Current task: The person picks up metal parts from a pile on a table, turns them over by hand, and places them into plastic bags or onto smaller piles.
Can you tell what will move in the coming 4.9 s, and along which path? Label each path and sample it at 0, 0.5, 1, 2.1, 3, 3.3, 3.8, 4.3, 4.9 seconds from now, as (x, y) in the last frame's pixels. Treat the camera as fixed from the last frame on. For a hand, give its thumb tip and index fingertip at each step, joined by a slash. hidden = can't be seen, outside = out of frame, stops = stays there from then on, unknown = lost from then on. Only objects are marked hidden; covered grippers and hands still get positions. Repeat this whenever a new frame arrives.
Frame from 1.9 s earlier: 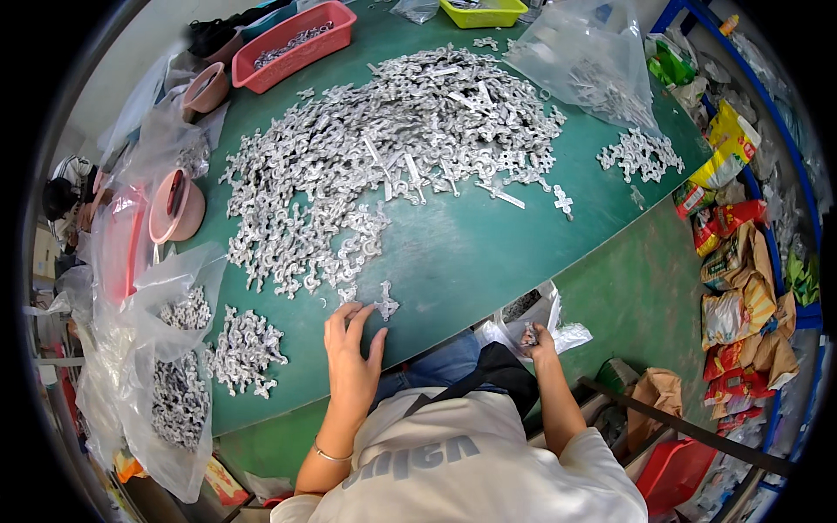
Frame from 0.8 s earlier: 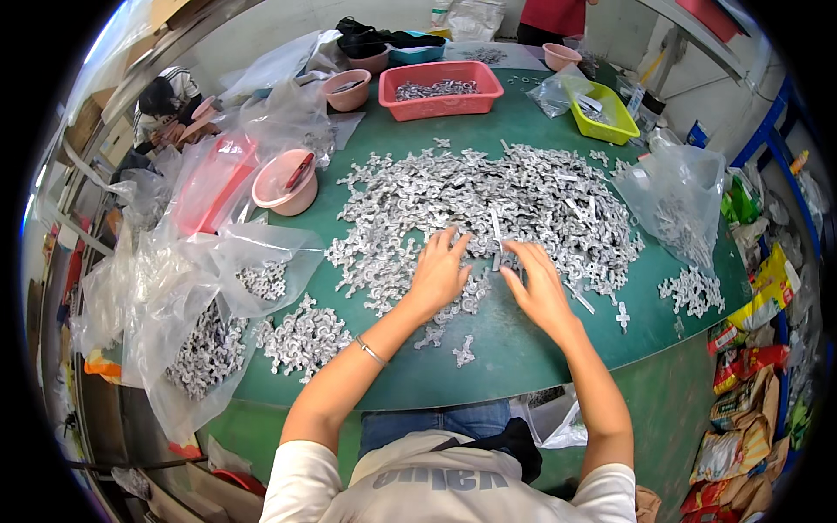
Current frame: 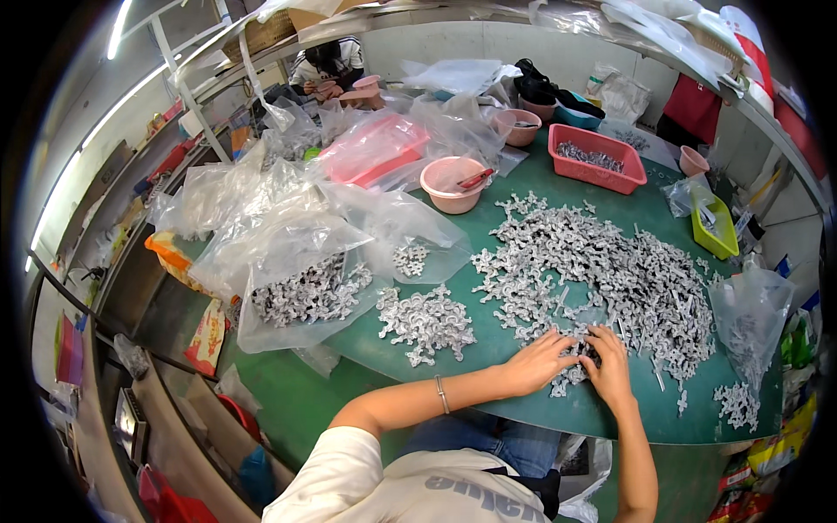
silver cross-shaped metal part: hidden hidden (582, 381) (575, 388) (491, 349) (445, 309) hidden hidden hidden
silver cross-shaped metal part: hidden hidden hidden hidden hidden (596, 355) (599, 370) (576, 377) (564, 389)
left hand: (557, 369)/(576, 357) (558, 375)/(573, 356) (561, 400)/(575, 373) (559, 393)/(571, 373) (485, 339)/(486, 344) (453, 315)/(447, 321) (455, 319)/(458, 326) (507, 355)/(514, 335) (554, 379)/(555, 382)
right hand: (585, 359)/(589, 340) (597, 367)/(603, 361) (608, 377)/(602, 376) (577, 403)/(588, 388) (609, 366)/(611, 356) (603, 359)/(606, 353) (613, 375)/(614, 376) (592, 388)/(593, 384) (579, 396)/(578, 398)

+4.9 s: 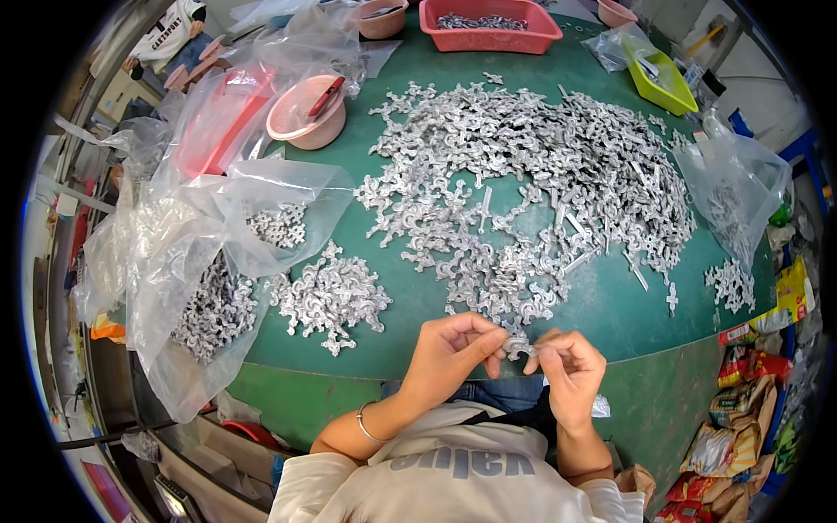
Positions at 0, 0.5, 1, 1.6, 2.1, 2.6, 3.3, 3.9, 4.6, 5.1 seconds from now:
silver cross-shaped metal part: (518, 345) (523, 350) (601, 334) hidden hidden hidden hidden hidden hidden hidden
silver cross-shaped metal part: hidden hidden hidden (560, 288) (540, 325) (536, 347) (549, 370) (369, 303) hidden hidden
silver cross-shaped metal part: hidden hidden hidden hidden hidden hidden (546, 295) (546, 295) (560, 311) (557, 344)
left hand: (500, 338)/(503, 338) (501, 331)/(506, 346) (515, 363)/(527, 346) (511, 364)/(521, 347) (514, 346)/(522, 312) (511, 355)/(521, 329) (522, 405)/(528, 386) (383, 314)/(375, 302) (503, 350)/(506, 324) (516, 356)/(526, 331)
right hand: (541, 350)/(539, 352) (550, 347)/(548, 358) (620, 307)/(607, 314) (577, 298)/(581, 293) (563, 336)/(558, 331) (558, 351)/(553, 341) (570, 357)/(555, 351) (565, 317)/(570, 293) (567, 297)/(567, 292) (563, 356)/(565, 339)

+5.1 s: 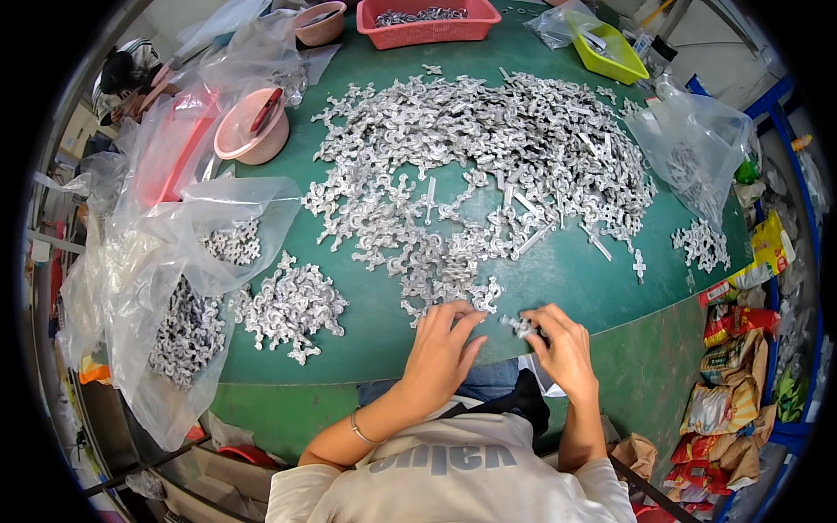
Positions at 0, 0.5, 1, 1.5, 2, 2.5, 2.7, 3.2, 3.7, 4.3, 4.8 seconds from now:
silver cross-shaped metal part: (519, 326) (506, 346) (503, 354) (505, 358) (511, 346) (536, 301) hidden hidden hidden hidden hidden
silver cross-shaped metal part: hidden hidden hidden hidden hidden (486, 295) (486, 293) (510, 275) (504, 320) (485, 340) (488, 350)
small bunch of silver metal parts: hidden hidden hidden hidden hidden hidden hidden (540, 291) (552, 316) (542, 344) (541, 344)
left hand: (479, 342)/(484, 317) (486, 355)/(495, 336) (478, 364)/(486, 344) (474, 361)/(485, 363) (496, 371)/(505, 363) (479, 376)/(490, 355) (475, 375)/(488, 356) (469, 367)/(479, 344) (469, 349)/(469, 317) (465, 352)/(468, 330) (464, 354)/(471, 348)
right hand: (530, 337)/(529, 319) (515, 350)/(507, 341) (520, 357)/(523, 345) (531, 344)/(525, 348) (530, 338)/(524, 330) (515, 297)/(517, 285) (501, 302)/(500, 285) (523, 288)/(528, 280) (527, 308)/(527, 308) (511, 346)/(510, 332) (516, 342)/(511, 340)

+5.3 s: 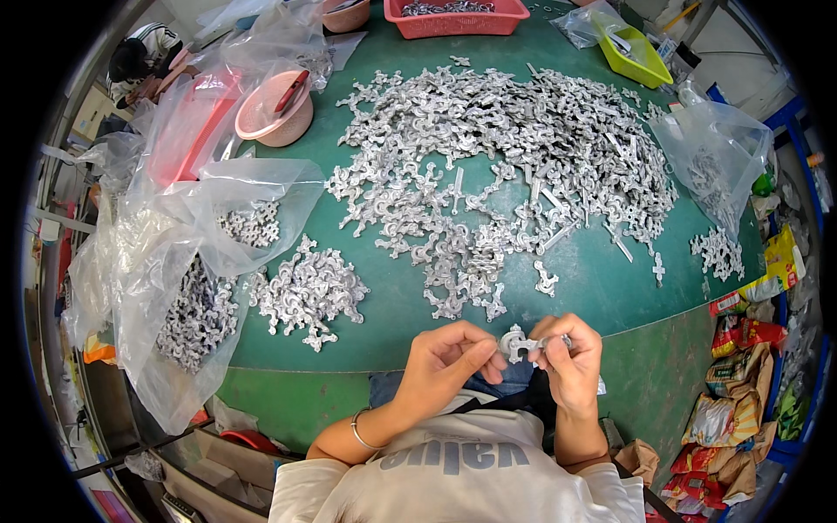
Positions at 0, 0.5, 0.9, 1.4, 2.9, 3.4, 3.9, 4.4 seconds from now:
silver cross-shaped metal part: (517, 344) (359, 298) hidden hidden hidden hidden hidden hidden
silver cross-shaped metal part: (545, 278) (545, 278) (541, 291) (507, 340) (388, 293) hidden hidden hidden
silver cross-shaped metal part: (494, 303) (494, 303) (494, 303) (494, 303) (494, 303) (502, 316) (509, 344) (516, 342)
small bunch of silver metal parts: (565, 343) (570, 298) (573, 312) (565, 347) (556, 322) (543, 326) (556, 344) (564, 354)
left hand: (489, 345)/(496, 351) (342, 307)/(347, 311) (366, 321)/(356, 295) (477, 360)/(483, 346) (376, 314)/(378, 307) (417, 334)/(416, 307) (482, 351)/(493, 333) (486, 355)/(492, 333)
right hand: (550, 337)/(541, 348) (551, 294)/(564, 284) (542, 302)/(552, 294) (524, 346)/(545, 316) (522, 320)/(530, 308) (516, 322)/(519, 313) (522, 344)/(520, 324) (528, 348)/(531, 329)

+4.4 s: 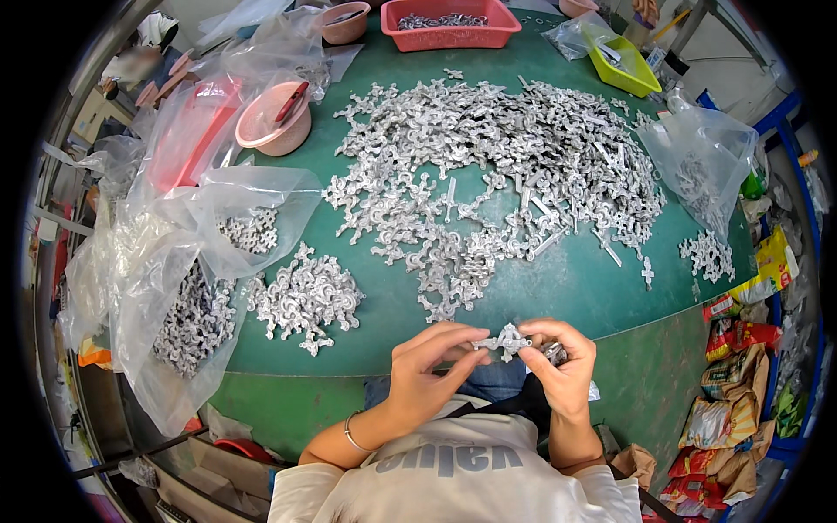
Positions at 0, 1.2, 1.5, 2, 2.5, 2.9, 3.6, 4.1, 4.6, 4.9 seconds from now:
silver cross-shaped metal part: (507, 341) (518, 345) (556, 321) hidden hidden hidden hidden hidden hidden hidden
silver cross-shaped metal part: hidden hidden hidden (512, 245) (495, 331) (488, 336) (499, 335) (505, 352) (506, 352) (496, 349)
small bunch of silver metal parts: (555, 353) (537, 361) (556, 330) (547, 326) (538, 323) (556, 337) (560, 349) (561, 353) (563, 359) (552, 356)
left hand: (479, 355)/(484, 333) (485, 350)/(498, 355) (483, 352)/(498, 349) (487, 357)/(500, 346) (484, 339)/(492, 312) (477, 343)/(482, 311) (482, 356)/(489, 319) (488, 347)/(493, 354) (487, 344)/(493, 357) (463, 333)/(469, 348)
right hand: (520, 348)/(522, 330) (538, 329)/(528, 332) (566, 293)/(556, 297) (523, 256)/(524, 241) (507, 327)/(498, 323) (513, 352)/(510, 322) (516, 345)/(517, 328) (530, 340)/(530, 357) (535, 344)/(532, 360) (522, 346)/(521, 352)

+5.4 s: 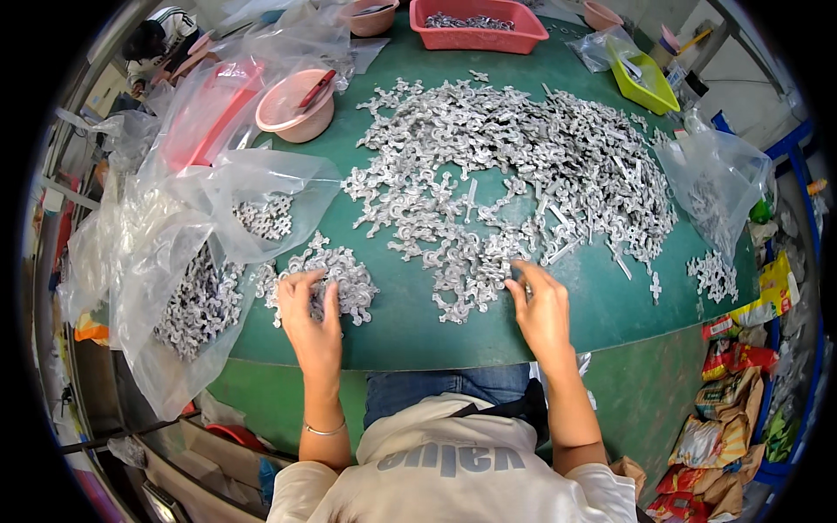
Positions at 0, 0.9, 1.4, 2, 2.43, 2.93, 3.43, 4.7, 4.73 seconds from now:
silver cross-shaped metal part: hidden (535, 277) (388, 258) hidden hidden hidden hidden hidden hidden
silver cross-shaped metal part: hidden hidden hidden (502, 285) (503, 310) (496, 330) (497, 337) hidden hidden
small bunch of silver metal parts: (566, 334) (568, 294) (537, 318) (530, 294) (536, 327) (548, 339) (549, 347) (553, 301) (550, 306)
left hand: (331, 288)/(321, 278) (369, 291)/(367, 277) (377, 277)/(383, 270) (460, 327)/(466, 300) (473, 333)/(477, 304) (472, 338)/(478, 320) (473, 339)/(478, 337) (420, 320)/(414, 296) (440, 328)/(434, 301)
right hand: (516, 283)/(520, 269) (543, 282)/(543, 281) (518, 305)/(507, 309) (517, 290)/(522, 273) (522, 305)/(513, 312) (524, 330)/(514, 319) (526, 335)/(517, 341) (528, 290)/(522, 297) (527, 295)/(519, 304)

